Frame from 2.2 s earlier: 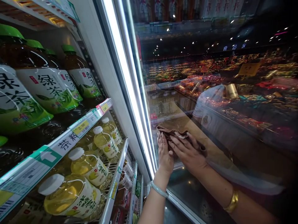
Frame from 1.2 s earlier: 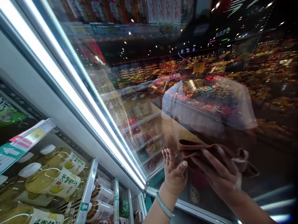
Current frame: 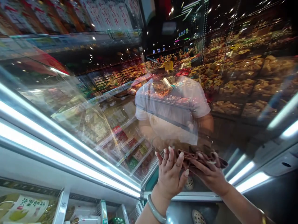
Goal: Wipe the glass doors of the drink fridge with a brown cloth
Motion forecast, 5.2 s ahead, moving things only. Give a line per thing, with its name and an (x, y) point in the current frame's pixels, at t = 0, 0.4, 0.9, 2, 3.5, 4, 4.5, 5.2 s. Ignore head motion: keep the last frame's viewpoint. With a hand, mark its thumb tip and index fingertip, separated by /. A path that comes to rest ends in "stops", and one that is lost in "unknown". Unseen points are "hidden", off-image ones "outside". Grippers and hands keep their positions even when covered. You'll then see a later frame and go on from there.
brown cloth: (201, 158) (215, 147) (215, 155) (237, 167) (191, 169) (168, 171) (180, 171) (197, 172)
white-framed glass fridge door: (158, 103) (160, 103) (160, 104) (178, 110) (161, 134) (158, 139) (157, 135) (167, 124)
left hand: (182, 168)/(181, 154) (195, 169)/(192, 154) (197, 171)/(195, 156) (216, 178)/(212, 163) (173, 182)/(168, 171) (163, 188)/(154, 178) (165, 191)/(154, 178) (200, 192)/(187, 174)
right hand: (196, 166)/(186, 169) (203, 155)/(199, 153) (210, 163)/(204, 159) (229, 176)/(222, 172) (193, 183)/(186, 180) (170, 184)/(160, 180) unknown

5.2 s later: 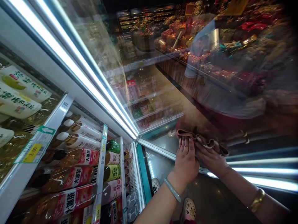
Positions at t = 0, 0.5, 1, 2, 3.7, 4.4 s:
brown cloth: (203, 141) (272, 134) outside hidden hidden hidden
white-framed glass fridge door: (196, 78) (211, 52) (208, 18) hidden hidden hidden
left hand: (194, 157)/(190, 138) (244, 155)/(269, 132) (270, 175)/outside unknown
right hand: (200, 152)/(189, 147) (246, 150)/(238, 142) outside unknown

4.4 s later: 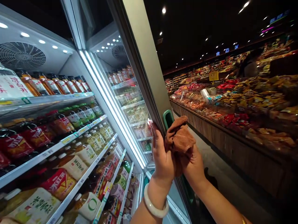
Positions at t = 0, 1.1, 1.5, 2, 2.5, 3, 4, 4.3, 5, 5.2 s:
brown cloth: (180, 137) hidden hidden hidden hidden outside outside outside outside outside
white-framed glass fridge door: hidden (84, 99) (66, 117) (62, 128) (61, 131) (66, 135) (55, 131) stops

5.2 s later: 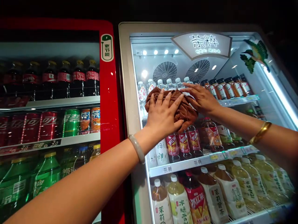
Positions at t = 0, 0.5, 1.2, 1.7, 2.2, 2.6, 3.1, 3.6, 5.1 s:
brown cloth: (175, 107) (180, 95) (190, 91) (194, 87) (200, 81) (223, 91) (229, 81) (247, 79) (284, 84)
left hand: (184, 122)/(183, 97) (192, 102)/(185, 91) (199, 98)/(197, 87) (204, 92)/(200, 85) (207, 89)/(207, 79) (225, 99)/(226, 89) (233, 89)/(231, 77) (249, 88)/(249, 76) (289, 93)/(288, 86)
right hand: (184, 99)/(178, 92) (199, 96)/(190, 89) (202, 90)/(196, 78) (210, 94)/(202, 84) (214, 87)/(204, 80) (235, 89)/(225, 82) (247, 88)/(240, 81) (258, 86)/(251, 79) (280, 80)/(276, 70)

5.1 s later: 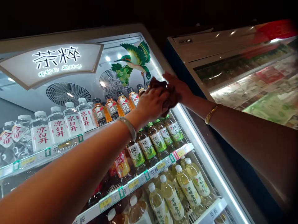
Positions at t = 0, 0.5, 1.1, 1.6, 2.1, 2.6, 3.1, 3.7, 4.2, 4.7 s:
brown cloth: (162, 95) (171, 94) (186, 115) (198, 131) (190, 118) (185, 120) (174, 120) (175, 123) (182, 137) (191, 159)
left hand: (166, 105)/(168, 96) (183, 108)/(181, 100) (195, 126)/(194, 119) (205, 144)/(206, 137) (197, 127)/(197, 120) (190, 127)/(190, 120) (179, 133)/(181, 122) (188, 139)/(186, 131) (188, 154)/(188, 145) (197, 173)/(198, 157)
right hand: (165, 88)/(159, 77) (176, 89)/(171, 83) (180, 89)/(172, 82) (176, 90)/(171, 83) (182, 91)/(173, 82) (183, 104)/(176, 96) (188, 119)/(182, 108) stops

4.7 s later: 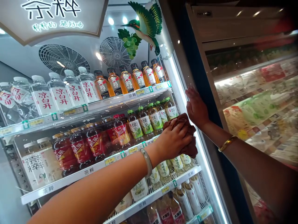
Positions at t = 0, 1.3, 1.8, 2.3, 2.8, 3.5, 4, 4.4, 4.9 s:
brown cloth: (184, 134) (165, 112) (163, 109) (165, 125) (156, 112) (145, 122) (132, 125) (128, 121) (127, 122)
left hand: (187, 143)/(189, 133) (170, 125)/(172, 115) (167, 125)/(170, 113) (167, 134)/(171, 125) (164, 123)/(161, 108) (130, 130)/(119, 115) (128, 132)/(115, 116) (127, 134)/(117, 118) (118, 142)/(113, 123)
right hand: (189, 101)/(184, 90) (179, 110)/(172, 101) (180, 110)/(173, 101) (179, 111)/(173, 101) (156, 117)/(149, 101) (142, 133)/(132, 121) (131, 138)/(121, 128) (130, 133)/(120, 124) (125, 136)/(120, 123)

